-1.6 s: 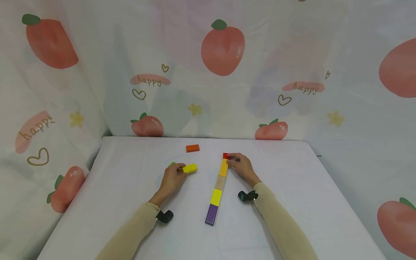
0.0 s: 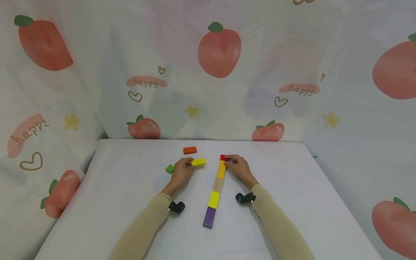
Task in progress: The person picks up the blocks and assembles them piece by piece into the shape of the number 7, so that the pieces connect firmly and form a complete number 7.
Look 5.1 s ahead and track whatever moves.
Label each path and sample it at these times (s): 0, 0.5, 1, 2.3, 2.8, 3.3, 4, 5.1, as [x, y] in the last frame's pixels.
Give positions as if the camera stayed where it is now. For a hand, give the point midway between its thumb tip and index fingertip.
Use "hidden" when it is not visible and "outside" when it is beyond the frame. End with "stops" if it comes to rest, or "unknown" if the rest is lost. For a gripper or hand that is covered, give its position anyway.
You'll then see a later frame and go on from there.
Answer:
yellow rectangular block: [198, 162] [200, 161] [203, 159] [210, 155] [213, 156] stops
left hand: [202, 163] [204, 161] [206, 159] [214, 155] [216, 155] stops

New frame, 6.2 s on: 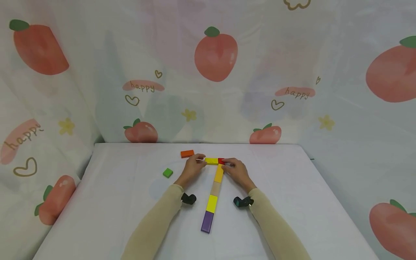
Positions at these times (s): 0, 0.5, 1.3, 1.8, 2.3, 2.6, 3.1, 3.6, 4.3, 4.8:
left hand: [213, 159] [211, 159] [203, 154] [196, 149] [192, 147] [191, 146] [192, 148] [193, 151] stops

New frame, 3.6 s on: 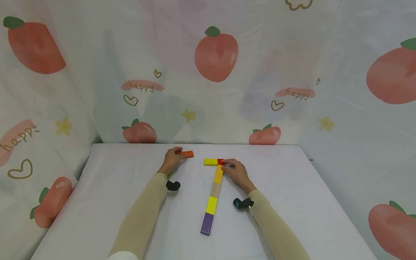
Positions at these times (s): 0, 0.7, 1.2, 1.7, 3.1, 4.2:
dark orange rectangular block: [187, 155] [187, 155] [186, 154] [186, 153] [190, 159] [194, 160]
left hand: [193, 151] [193, 155] [192, 154] [192, 154] [196, 158] [200, 159]

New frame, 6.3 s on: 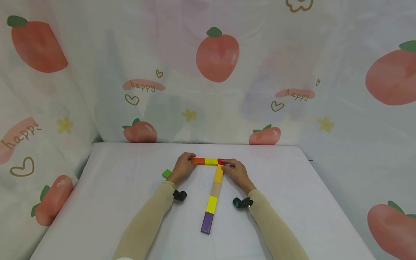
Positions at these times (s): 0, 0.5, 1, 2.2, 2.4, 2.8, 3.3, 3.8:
left hand: [204, 159] [201, 157] [198, 157] [181, 164] [177, 166] [174, 168] [175, 170] [175, 173]

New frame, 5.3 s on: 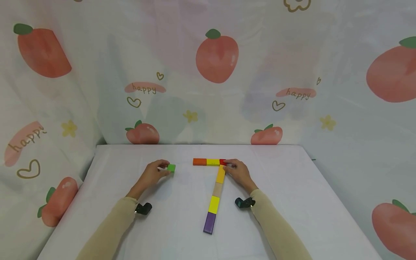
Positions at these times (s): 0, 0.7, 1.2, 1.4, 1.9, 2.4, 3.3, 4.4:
small green block: [172, 168] [175, 165] [177, 163] [178, 163] [181, 161] [184, 160] [188, 161] hidden
left hand: [177, 167] [182, 164] [184, 162] [185, 162] [188, 161] [190, 160] [195, 160] unknown

